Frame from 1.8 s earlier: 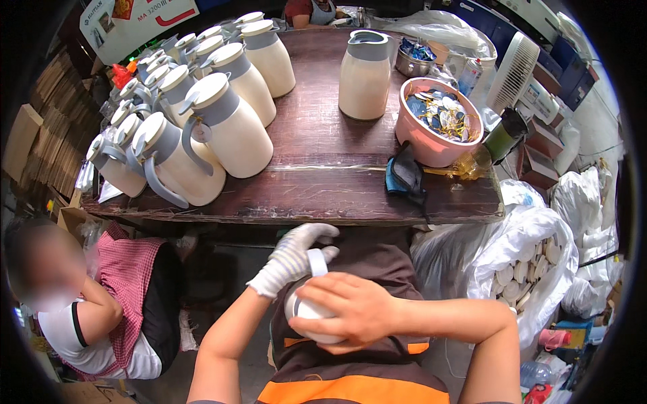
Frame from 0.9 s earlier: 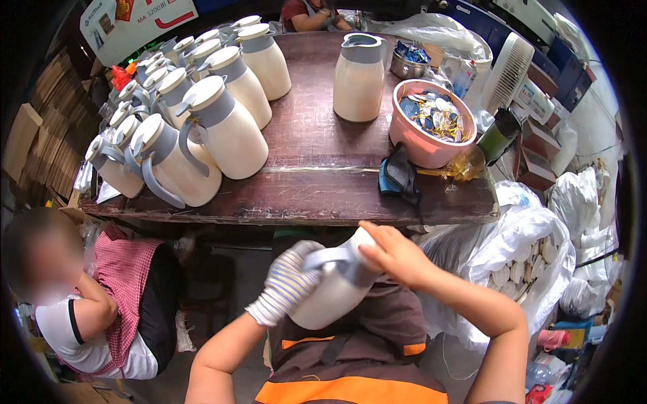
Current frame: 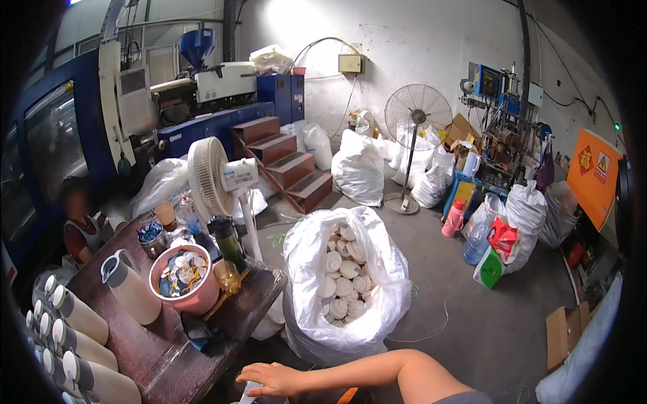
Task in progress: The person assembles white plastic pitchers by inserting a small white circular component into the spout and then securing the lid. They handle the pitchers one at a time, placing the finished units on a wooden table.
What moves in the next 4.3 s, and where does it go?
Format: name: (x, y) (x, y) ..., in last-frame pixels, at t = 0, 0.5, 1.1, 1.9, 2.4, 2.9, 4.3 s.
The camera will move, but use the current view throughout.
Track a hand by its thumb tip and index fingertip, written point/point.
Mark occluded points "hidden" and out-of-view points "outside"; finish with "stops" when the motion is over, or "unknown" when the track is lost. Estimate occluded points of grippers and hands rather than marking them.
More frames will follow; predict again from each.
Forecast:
white pitcher with grey handle: (259, 398) (239, 400) outside outside outside outside outside
white round lid with grey lever: (255, 388) (232, 391) (228, 389) (218, 392) (208, 394) (211, 392) (182, 379)
left hand: outside outside outside outside outside outside (199, 394)/(211, 390)
right hand: (248, 394)/(239, 380) (228, 401)/(220, 387) (221, 397)/(215, 379) (212, 402)/(206, 384) outside/(199, 387) (204, 402)/(199, 385) (169, 245)/(169, 245)

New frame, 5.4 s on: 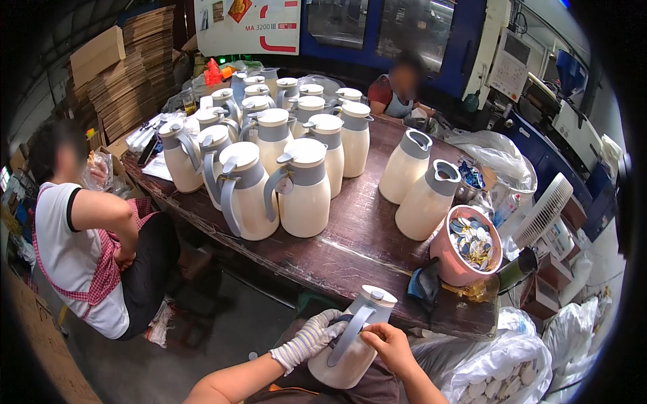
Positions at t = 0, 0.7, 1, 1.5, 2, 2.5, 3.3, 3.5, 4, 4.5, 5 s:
white pitcher with grey handle: (351, 343) (356, 335) (358, 331) (353, 334) (344, 345) (329, 351) (240, 277) (189, 241) (194, 163) (201, 171) (218, 197)
white round lid with grey lever: (378, 296) (380, 292) (380, 290) (374, 285) (370, 304) (349, 315) (225, 236) (165, 205) (169, 147) stops
round blue tag with gold string: hidden (344, 319) (338, 311) (364, 324) (389, 331) (387, 341) (211, 285) (165, 251) (176, 172) hidden hidden
left hand: (348, 325)/(349, 321) (349, 321)/(350, 319) (335, 310)/(336, 307) (351, 332)/(353, 313) (336, 338)/(335, 326) (326, 334)/(318, 318) (211, 277)/(193, 259) (153, 238)/(144, 229) (178, 169)/(168, 165) (201, 179)/(191, 169) (199, 228)/(196, 222)
right hand: (365, 334)/(364, 332) (373, 339)/(369, 342) (399, 331)/(391, 326) (356, 338)/(361, 319) (383, 333)/(387, 335) (376, 349)/(382, 349) (384, 358)/(386, 356) (382, 360)/(382, 357) (386, 354)/(388, 346) (401, 346)/(406, 334) (420, 275)/(428, 254)

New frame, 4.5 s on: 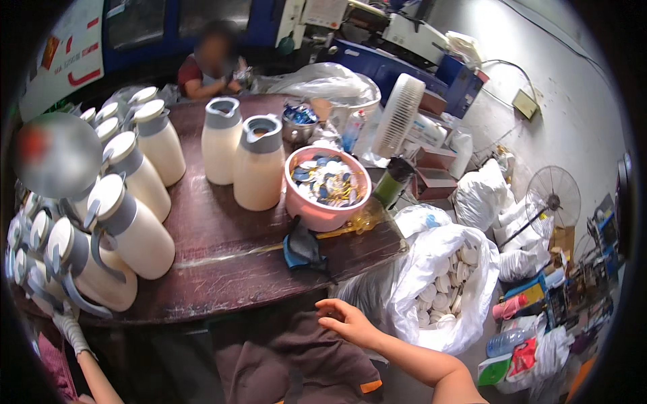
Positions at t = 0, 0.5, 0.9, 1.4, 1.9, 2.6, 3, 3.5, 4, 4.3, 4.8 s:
white pitcher with grey handle: (259, 166) (259, 166) (252, 170) (279, 371) (289, 358) (294, 357) (293, 363) (276, 375) (285, 359) (282, 372) (276, 374)
white round lid with grey lever: hidden hidden hidden hidden hidden (435, 297) (327, 335) (312, 366) (318, 313) (323, 351) (310, 359)
left hand: (60, 276)/(48, 273) (89, 326)/(84, 322) (175, 356)/(172, 349) (262, 351)/(254, 332) (278, 362)/(271, 346) (282, 358)/(278, 343) (289, 368)/(284, 350) (275, 350)/(268, 332) (330, 374)/(315, 356) (270, 361)/(269, 346) (264, 352)/(257, 335)
right hand: (320, 320)/(317, 305) (284, 250)/(279, 224) (246, 163)/(257, 148) (389, 307)/(392, 295) (409, 313)/(417, 308) (433, 298)/(442, 291) (335, 322)/(320, 311) (319, 383)/(290, 360) (314, 326)/(308, 298) (322, 374)/(293, 341) (311, 375)/(291, 348)

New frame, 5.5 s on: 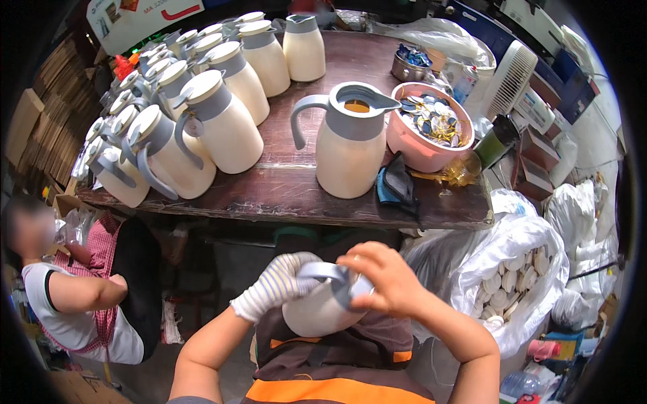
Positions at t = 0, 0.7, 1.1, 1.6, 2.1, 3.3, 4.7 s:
white pitcher with grey handle: (323, 301) (325, 257) (325, 248) (326, 254) (324, 263) (323, 265) (295, 280)
white round lid with grey lever: (362, 280) (325, 193) (324, 184) (325, 191) (314, 200) (318, 199) (287, 217)
round blue tag with gold string: hidden hidden hidden (437, 86) (441, 167) (295, 247) (330, 265)
left hand: (328, 288)/(330, 275) (338, 263)/(345, 257) (335, 257)/(342, 251) (340, 250)/(346, 249) (311, 249)/(332, 253) (290, 242)/(297, 240) (278, 260)/(274, 245)
right hand: (352, 302)/(345, 261) (416, 109)/(418, 102) (420, 99)/(423, 98) (450, 91)/(450, 89) (446, 168)/(441, 163) (351, 259)/(344, 258) (328, 280)/(339, 276)

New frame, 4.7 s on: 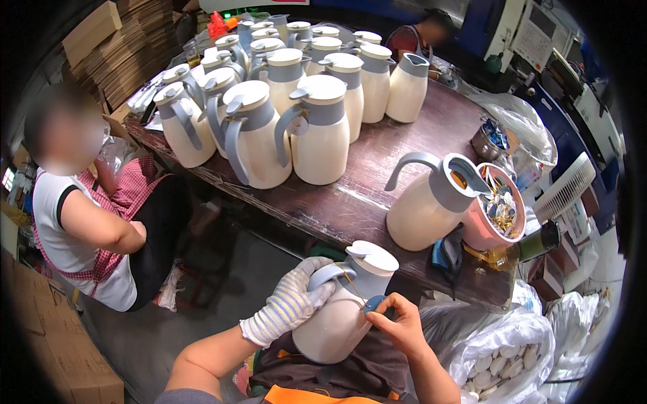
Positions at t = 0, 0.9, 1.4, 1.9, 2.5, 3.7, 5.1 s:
white pitcher with grey handle: (341, 308) (323, 294) (309, 167) (309, 150) stops
white pitcher with grey handle: (431, 206) (431, 206) (431, 206) (426, 206) (391, 290) (367, 325) (336, 332)
white round lid with grey lever: (373, 257) (349, 253) (304, 120) (306, 104) stops
white round lid with grey lever: hidden hidden hidden hidden hidden (510, 348) (381, 344)
round blue tag with gold string: (375, 305) (288, 295) hidden hidden hidden hidden hidden
left hand: (335, 286)/(334, 270) (308, 282)/(305, 253) (283, 156)/(274, 140) (340, 223)/(343, 205) (373, 288)/(377, 265) (375, 325)/(385, 308) (350, 307)/(362, 291)
right hand: (368, 318)/(378, 317) (374, 327)/(376, 318) (406, 305)/(404, 300) (445, 215)/(456, 187) (425, 324)/(444, 302) (506, 358)/(508, 341) (366, 365)/(364, 334)

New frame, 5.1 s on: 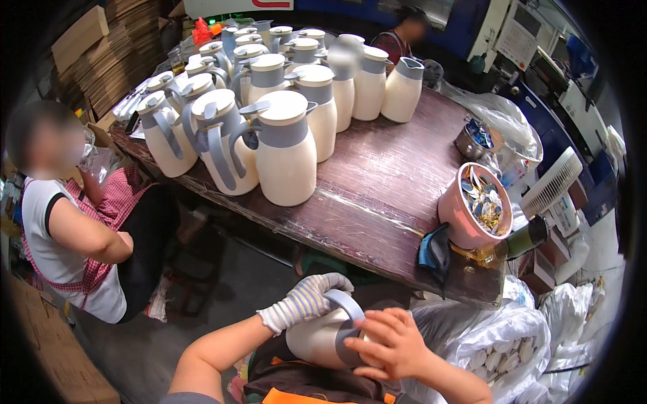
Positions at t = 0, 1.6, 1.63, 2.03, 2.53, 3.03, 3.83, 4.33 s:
white pitcher with grey handle: (326, 336) (358, 313) (359, 312) (360, 305) (356, 309) (353, 306) (356, 297) (351, 315)
white round lid with grey lever: (372, 345) (386, 265) (386, 264) (386, 253) (386, 254) (382, 251) (373, 239) (381, 264)
round blue tag with gold string: hidden (471, 172) (471, 173) (498, 174) (373, 294) (337, 268) (373, 283) (417, 274)
left hand: (337, 310)/(349, 294) (378, 318)/(378, 318) (378, 316)/(379, 316) (374, 290)/(376, 296) (361, 285)/(363, 278) (324, 264)/(326, 263) (355, 294)/(357, 275) (352, 307)/(349, 288)
right hand: (359, 368)/(354, 337) (467, 184)/(471, 179) (469, 181)/(475, 175) (496, 169)/(496, 169) (376, 300)/(376, 293) (397, 306)/(390, 304) (373, 302)/(369, 278) (402, 284)/(413, 282)

